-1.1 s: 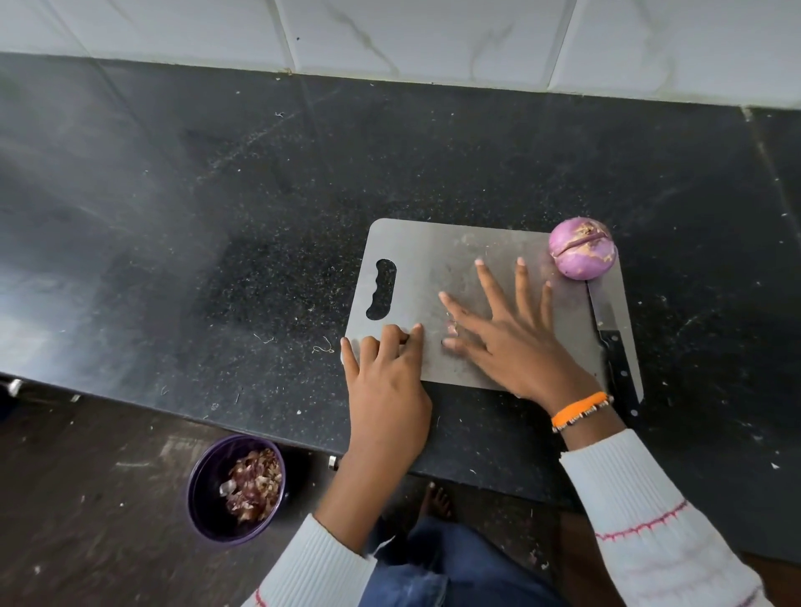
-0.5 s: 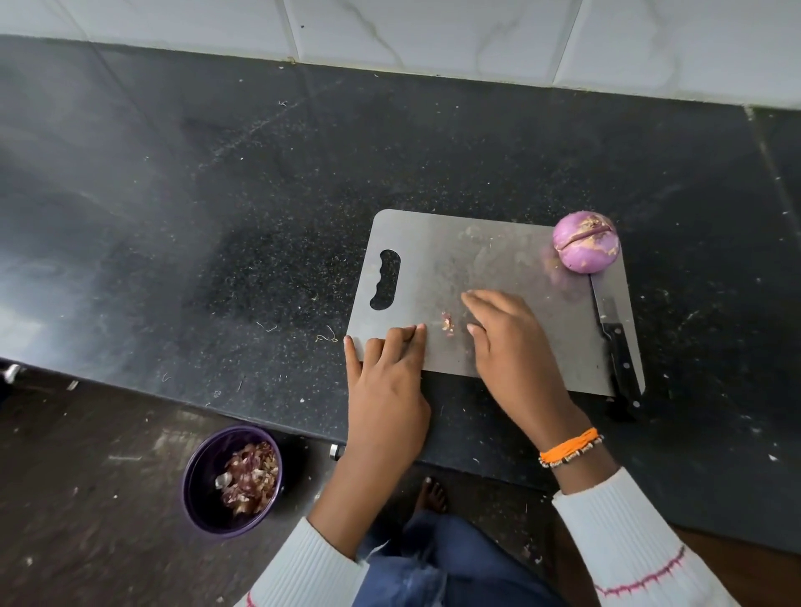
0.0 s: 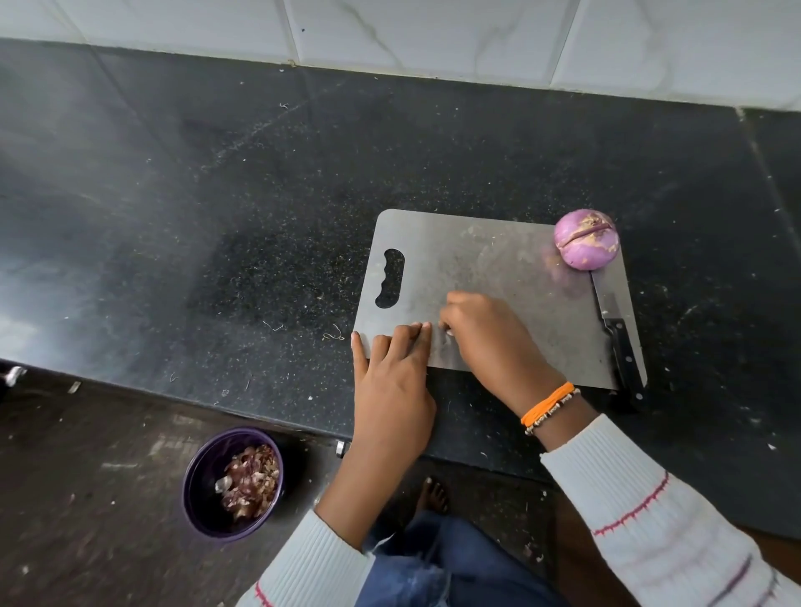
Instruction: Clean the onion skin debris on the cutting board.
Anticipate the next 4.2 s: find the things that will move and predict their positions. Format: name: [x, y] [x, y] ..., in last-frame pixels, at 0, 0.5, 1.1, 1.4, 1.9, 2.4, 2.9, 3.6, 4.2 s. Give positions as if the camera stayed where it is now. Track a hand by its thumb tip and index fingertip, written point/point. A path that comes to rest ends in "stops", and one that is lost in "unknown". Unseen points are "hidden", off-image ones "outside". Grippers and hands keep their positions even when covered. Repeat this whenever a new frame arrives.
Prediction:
onion skin scraps: [448, 332] [391, 339] [305, 350] [111, 449] hidden hidden hidden hidden hidden
left hand: [408, 376]/[423, 334] [404, 373]/[422, 333] [267, 363]/[287, 342] [118, 461]/[136, 439] [131, 525]/[132, 511] [180, 526]/[188, 514] [149, 515]/[151, 504] [172, 408]/[181, 398] [472, 308]/[495, 302]
right hand: [461, 314]/[451, 321] [445, 309]/[441, 309] [306, 348]/[307, 340] [116, 453]/[107, 444] [174, 492]/[174, 488] [219, 473]/[212, 480] [187, 481]/[174, 483] [218, 401]/[204, 396] [520, 316]/[504, 310]

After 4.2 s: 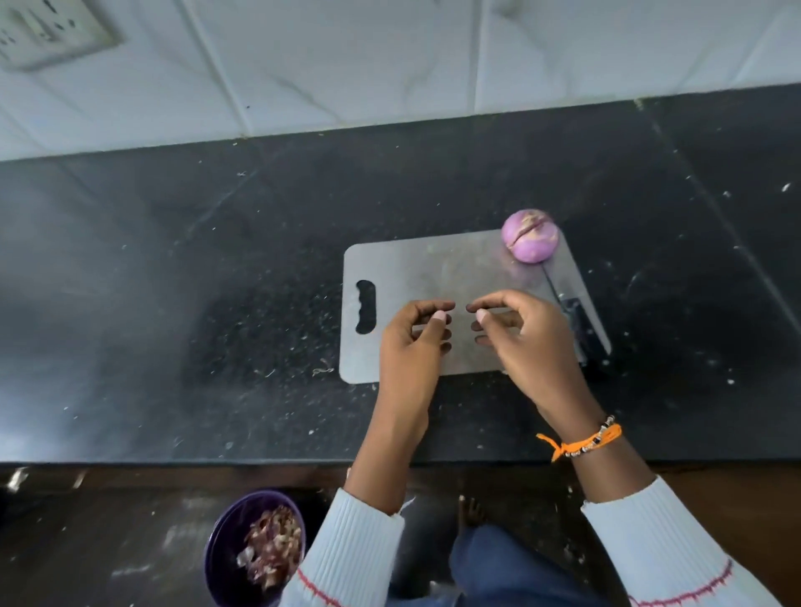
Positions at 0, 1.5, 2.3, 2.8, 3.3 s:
peeled red onion: [529, 235] [477, 271] [475, 294] [459, 290] [456, 290]
black-handled knife: [571, 309] [571, 309] [569, 291] [524, 280] [506, 288]
left hand: [439, 313]/[457, 304] [434, 317]/[416, 281] [476, 322]/[459, 257] [455, 312]/[441, 259] [456, 307]/[439, 257]
right hand: [482, 311]/[467, 310] [474, 294]/[485, 241] [568, 295]/[576, 283] [520, 294]/[526, 289] [505, 292]/[516, 281]

